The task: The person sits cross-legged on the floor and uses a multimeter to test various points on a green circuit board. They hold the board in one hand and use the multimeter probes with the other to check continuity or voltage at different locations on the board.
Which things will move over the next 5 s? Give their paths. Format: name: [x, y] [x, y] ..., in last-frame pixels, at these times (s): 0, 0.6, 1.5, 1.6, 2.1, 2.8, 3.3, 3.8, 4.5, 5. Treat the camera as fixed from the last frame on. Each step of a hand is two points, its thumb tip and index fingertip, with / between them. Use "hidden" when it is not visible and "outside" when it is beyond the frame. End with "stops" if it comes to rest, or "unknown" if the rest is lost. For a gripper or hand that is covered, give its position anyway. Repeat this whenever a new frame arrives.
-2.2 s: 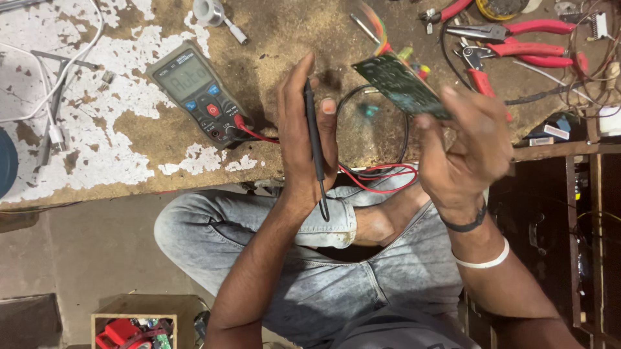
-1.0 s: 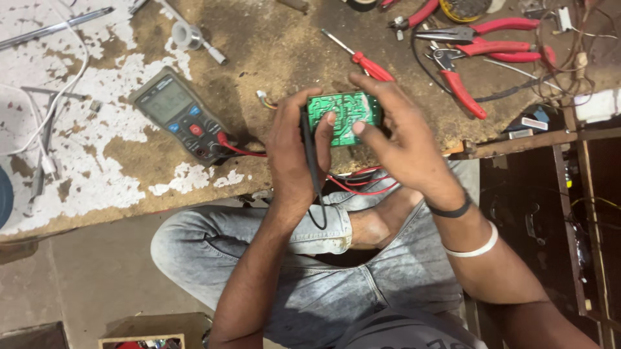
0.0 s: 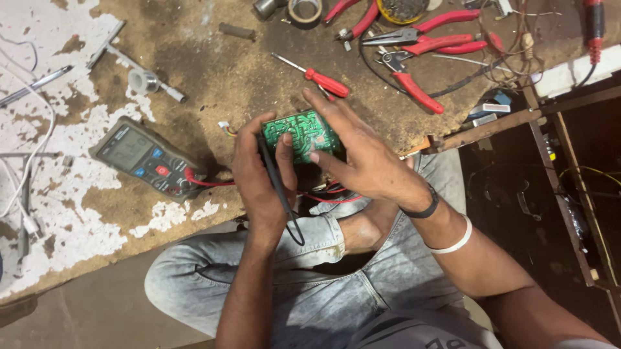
green circuit board: [299, 138] [298, 138] [297, 130] [299, 130] [308, 113] [314, 110] [311, 132] [305, 139] stops
black multimeter probe: [275, 174] [273, 176] [268, 170] [263, 170] [265, 178] [272, 175] [301, 170] [293, 173] [288, 169] [283, 164]
small red-handled screwdriver: [315, 77] [315, 77] [315, 77] [315, 77] [315, 77] [315, 77] [315, 77] [315, 77] [360, 104] [343, 133]
left hand: [284, 134]/[269, 117] [280, 134]/[266, 115] [270, 134]/[245, 105] [269, 135]/[244, 103] [273, 138]/[249, 119] [284, 137]/[261, 122] [312, 142]/[302, 120] [302, 138]/[289, 119] [299, 135]/[286, 117] [302, 132]/[284, 114]
right hand: [310, 158]/[307, 85] [311, 172]/[305, 88] [320, 160]/[321, 81] [326, 151]/[316, 86] [341, 106]/[344, 75] [358, 105]/[352, 74] [358, 103]/[345, 89] [350, 101]/[339, 82] [359, 115]/[373, 100] [336, 164]/[331, 132]

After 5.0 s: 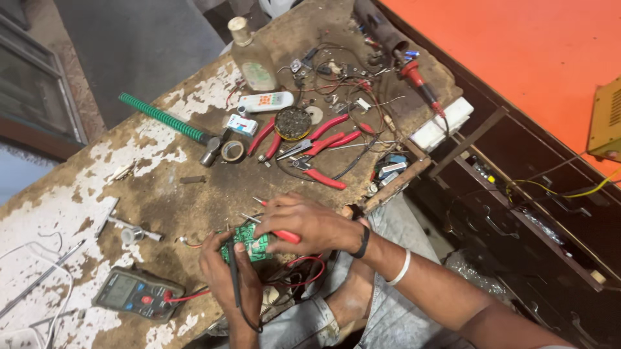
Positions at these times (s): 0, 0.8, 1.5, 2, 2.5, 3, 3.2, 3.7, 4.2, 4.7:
black multimeter probe: [234, 271] [228, 280] [226, 274] [223, 273] [223, 276] [222, 276] [223, 276] [224, 276] [225, 273] [220, 276]
small red-handled screwdriver: [277, 232] [284, 230] [285, 233] [279, 224] [282, 214] [279, 219] [279, 220] [280, 217] [282, 214] [311, 203]
left hand: [240, 242]/[227, 234] [236, 249]/[224, 237] [238, 249]/[227, 239] [237, 252]/[231, 241] stops
right hand: [262, 256]/[251, 235] [273, 249]/[255, 230] [271, 244]/[253, 231] [275, 249]/[251, 218] [263, 244]/[254, 205] [266, 255]/[252, 211] [266, 255]/[252, 212] [268, 254]/[254, 209] [273, 250]/[255, 205] [285, 207]/[283, 212]

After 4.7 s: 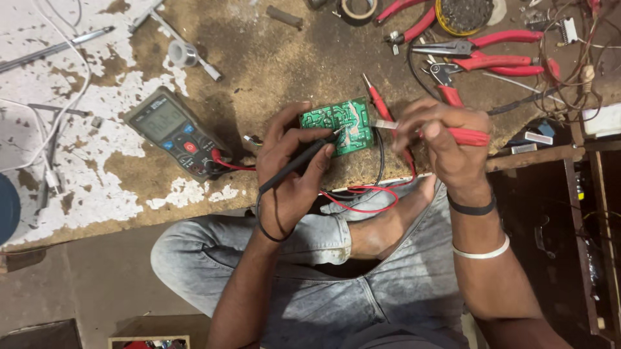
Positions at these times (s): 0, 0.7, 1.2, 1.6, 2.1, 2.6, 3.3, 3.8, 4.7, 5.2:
black multimeter probe: [296, 163] [300, 163] [286, 166] [292, 158] [318, 164] [315, 166] [317, 168] [314, 174] [320, 175] [321, 173]
small red-handled screwdriver: [441, 133] [420, 139] [401, 148] [400, 147] [398, 148] [399, 146] [399, 148] [396, 150] [365, 188] [378, 186]
left hand: [329, 149]/[324, 131] [329, 151]/[325, 133] [312, 136]/[313, 115] [310, 130]/[293, 97] [349, 163]/[307, 101] [351, 164]/[313, 105] [351, 164]/[314, 108] [346, 165]/[306, 104] [340, 165]/[312, 112] [346, 165]/[312, 112]
right hand: [427, 127]/[403, 126] [395, 136]/[381, 129] [375, 154]/[368, 136] [376, 151]/[368, 133] [374, 152]/[365, 134] [374, 148]/[366, 132] [373, 151]/[366, 134] [376, 155]/[366, 136] [348, 186]/[344, 168] [366, 182]/[370, 170]

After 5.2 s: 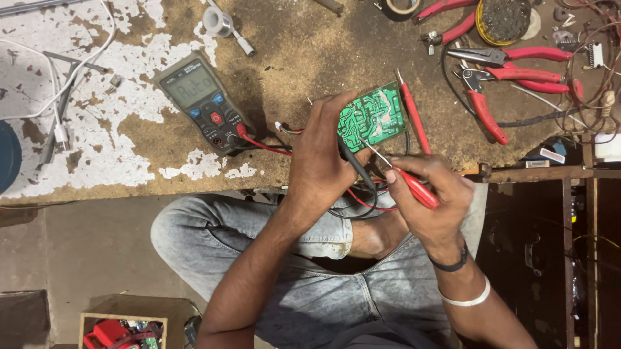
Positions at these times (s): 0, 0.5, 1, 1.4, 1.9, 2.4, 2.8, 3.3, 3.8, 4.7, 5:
small red-handled screwdriver: [404, 177] [403, 188] [404, 187] [396, 186] [385, 173] [384, 177] [376, 168] [371, 158] [368, 154] [377, 158] [378, 158]
left hand: [373, 152]/[351, 91] [373, 153]/[356, 97] [373, 151]/[358, 91] [373, 160]/[362, 89] [374, 150]/[361, 92] [372, 150]/[359, 93] [376, 148]/[358, 91] [375, 146]/[358, 88] [374, 145]/[359, 89] [376, 137]/[369, 83] [373, 130]/[366, 74]
right hand: [391, 172]/[398, 160] [394, 188]/[395, 168] [397, 189]/[391, 162] [395, 189]/[388, 161] [386, 183]/[378, 157] [379, 174]/[370, 150] [376, 179]/[366, 154] [377, 178]/[365, 148] [379, 180]/[365, 148] [383, 171]/[374, 141] [382, 164]/[377, 133]

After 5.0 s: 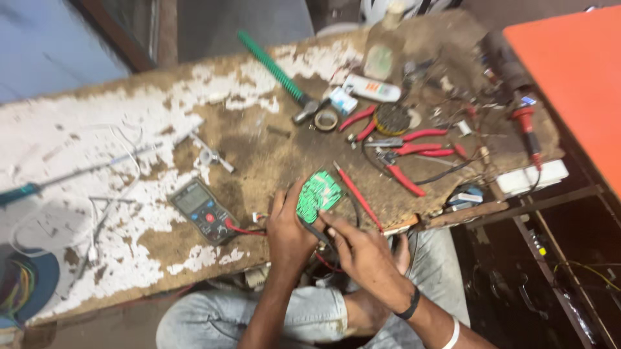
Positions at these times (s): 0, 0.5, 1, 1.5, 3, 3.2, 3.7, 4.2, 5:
green circuit board: [318, 196] [316, 197] [319, 189] [317, 187] [312, 200] [311, 202] [300, 212] [304, 223] [303, 226]
black multimeter probe: [312, 230] [307, 224] [307, 208] [307, 204] [303, 235] [301, 239] [297, 250] [307, 250] [304, 262]
left hand: [321, 212]/[304, 177] [321, 213]/[304, 181] [329, 205]/[307, 174] [327, 198]/[308, 170] [315, 229]/[297, 183] [317, 227]/[294, 183] [315, 228]/[284, 195] [319, 243]/[285, 206] [317, 246]/[282, 210]
right hand: [334, 235]/[324, 213] [328, 228]/[317, 212] [330, 225]/[318, 209] [329, 234]/[317, 216] [320, 233]/[308, 213] [319, 232]/[305, 212] [325, 231]/[313, 212] [321, 233]/[310, 212] [323, 238]/[314, 219]

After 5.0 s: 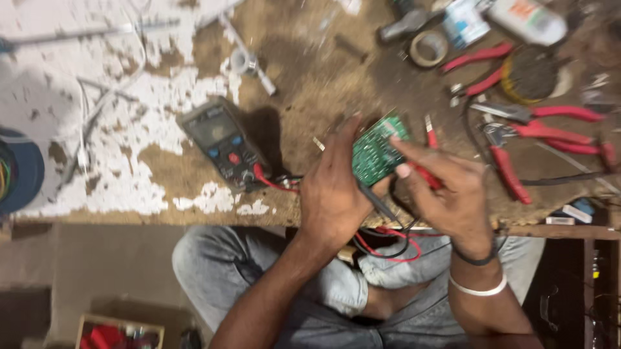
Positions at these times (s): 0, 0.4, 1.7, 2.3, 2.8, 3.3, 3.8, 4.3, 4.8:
small red-handled screwdriver: [417, 168] [388, 192] [374, 183] [373, 182] [375, 180] [372, 177] [373, 179] stops
left hand: [389, 178]/[357, 120] [386, 183]/[353, 130] [379, 179]/[353, 138] stops
right hand: [401, 170]/[398, 143] [398, 208]/[384, 177] [397, 212]/[372, 181] [395, 215]/[370, 182] [398, 215]/[375, 184] stops

